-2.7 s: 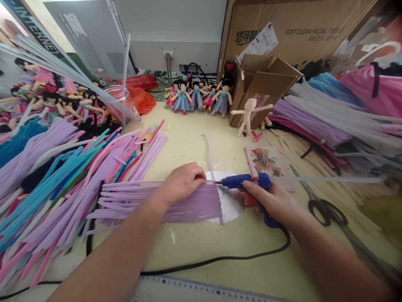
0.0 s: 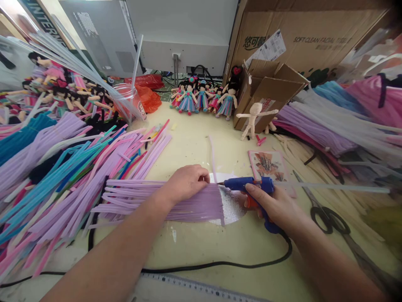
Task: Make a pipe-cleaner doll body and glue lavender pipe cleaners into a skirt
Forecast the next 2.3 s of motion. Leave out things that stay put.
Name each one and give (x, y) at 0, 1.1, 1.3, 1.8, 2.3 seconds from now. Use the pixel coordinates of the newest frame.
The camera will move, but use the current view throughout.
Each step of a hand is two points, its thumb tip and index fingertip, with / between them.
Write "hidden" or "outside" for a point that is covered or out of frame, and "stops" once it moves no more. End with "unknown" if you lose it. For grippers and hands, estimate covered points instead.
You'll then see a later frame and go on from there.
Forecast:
right hand: (244, 183)/(248, 203) (242, 189)/(246, 204) (239, 189)/(245, 203) (242, 184)/(244, 195) (241, 186)/(243, 197)

